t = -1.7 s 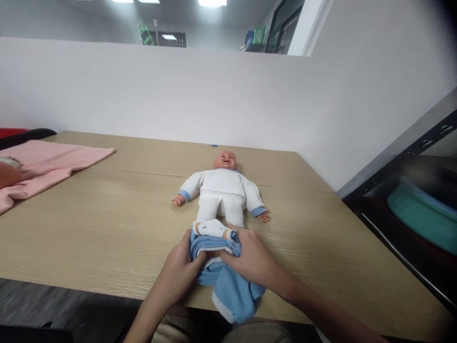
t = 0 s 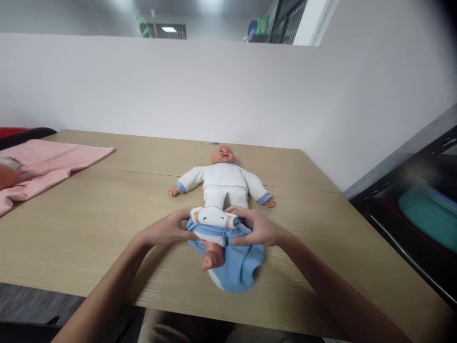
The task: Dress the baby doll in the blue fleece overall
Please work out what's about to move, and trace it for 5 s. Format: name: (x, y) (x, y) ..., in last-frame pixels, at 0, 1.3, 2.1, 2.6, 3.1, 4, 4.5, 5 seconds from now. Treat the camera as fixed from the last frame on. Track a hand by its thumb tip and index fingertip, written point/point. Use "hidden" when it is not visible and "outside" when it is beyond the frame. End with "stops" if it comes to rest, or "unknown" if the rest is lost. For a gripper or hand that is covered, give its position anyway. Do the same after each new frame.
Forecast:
blue fleece overall: (228, 246) (242, 250) (248, 247) (248, 236) (248, 235) (248, 230) (245, 225) (249, 251)
left hand: (206, 239)/(214, 217) (242, 239)/(244, 235) (250, 232)/(252, 232) (249, 229)/(245, 231) (244, 233)/(247, 229) (248, 212)/(252, 218) (241, 228)/(254, 222) (248, 249)/(243, 235)
right hand: (229, 245)/(222, 222) (267, 266)/(266, 257) (268, 263)/(261, 255) (260, 222)/(256, 227) (261, 210)/(251, 215) (273, 232)/(252, 233) (259, 218)/(253, 210) (267, 265)/(268, 257)

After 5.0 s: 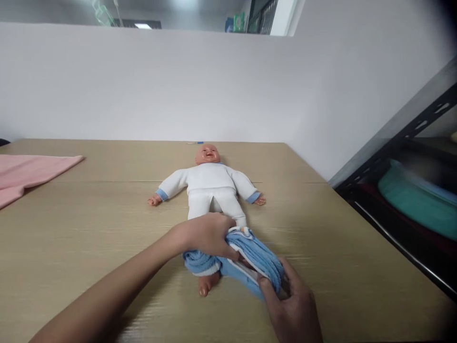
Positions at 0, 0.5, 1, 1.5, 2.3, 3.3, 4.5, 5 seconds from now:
baby doll in white top: (211, 187) (211, 187) (211, 187) (211, 187) (211, 187) (215, 198) (214, 202) (214, 202)
blue fleece overall: (239, 258) (234, 254) (233, 244) (229, 247) (223, 241) (217, 225) (217, 228) (216, 230)
left hand: (238, 257)/(231, 241) (234, 252)/(237, 227) (232, 248)/(236, 225) (223, 257)/(230, 222) (190, 218)/(185, 220) (190, 199)/(190, 202) (189, 198)/(188, 203) (190, 197)/(187, 204)
right hand: (259, 273)/(260, 261) (257, 258)/(253, 242) (252, 255)/(257, 233) (258, 256)/(252, 238) (244, 217)/(244, 216) (241, 197)/(236, 202) (233, 196)/(234, 200) (235, 199)/(239, 208)

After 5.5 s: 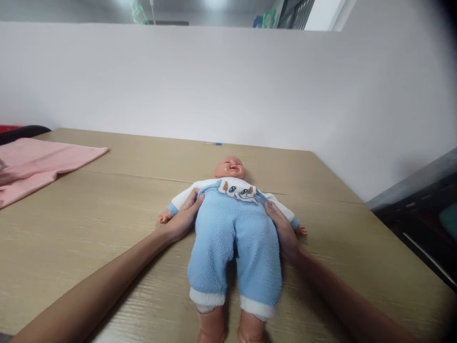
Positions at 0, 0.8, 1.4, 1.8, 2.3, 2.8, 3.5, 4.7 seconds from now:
left hand: (205, 195)/(208, 195) (201, 194)/(201, 201) (198, 187)/(198, 189) (199, 192)/(200, 193) (198, 196)/(201, 196) (186, 197)/(191, 194) (193, 180)/(193, 185) unknown
right hand: (264, 204)/(258, 198) (270, 203)/(262, 201) (262, 193)/(265, 194) (198, 188)/(188, 186) (196, 179)/(188, 174) (203, 179)/(203, 178) (209, 180)/(215, 183) (224, 174)/(226, 180)

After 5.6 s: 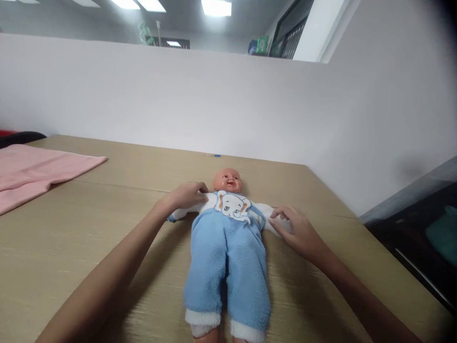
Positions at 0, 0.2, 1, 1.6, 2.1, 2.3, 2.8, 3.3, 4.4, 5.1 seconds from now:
left hand: (209, 198)/(209, 194) (242, 203)/(242, 197) (260, 213)/(263, 211) (256, 209)/(251, 210) (245, 200)/(246, 194) (242, 200)/(245, 195) (238, 201)/(244, 197) (244, 201)/(245, 198) (199, 211)/(196, 218) (220, 208)/(221, 201)
right hand: (270, 220)/(272, 218) (291, 244)/(289, 225) (255, 217)/(252, 207) (269, 212)/(265, 218) (254, 200)/(252, 207) unknown

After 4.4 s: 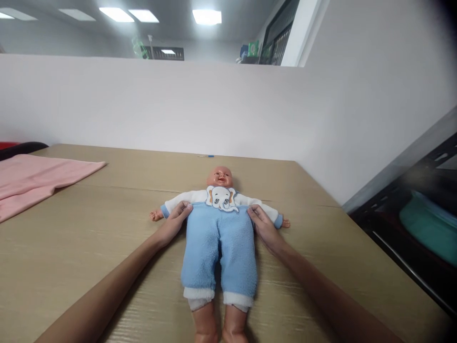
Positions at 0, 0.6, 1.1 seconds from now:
left hand: (192, 204)/(190, 211) (210, 200)/(211, 194) (248, 215)/(251, 205)
right hand: (248, 208)/(247, 213) (262, 221)/(261, 203) (280, 204)/(266, 201)

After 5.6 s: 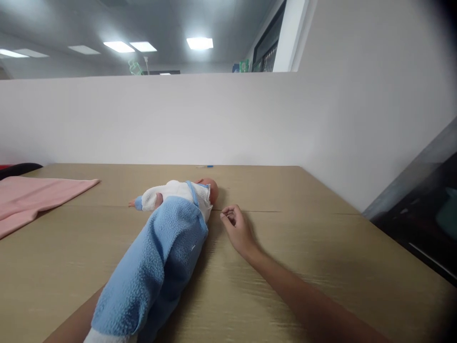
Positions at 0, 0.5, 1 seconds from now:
right hand: (222, 213)/(223, 213) (255, 260)/(253, 259) (252, 261)/(252, 266)

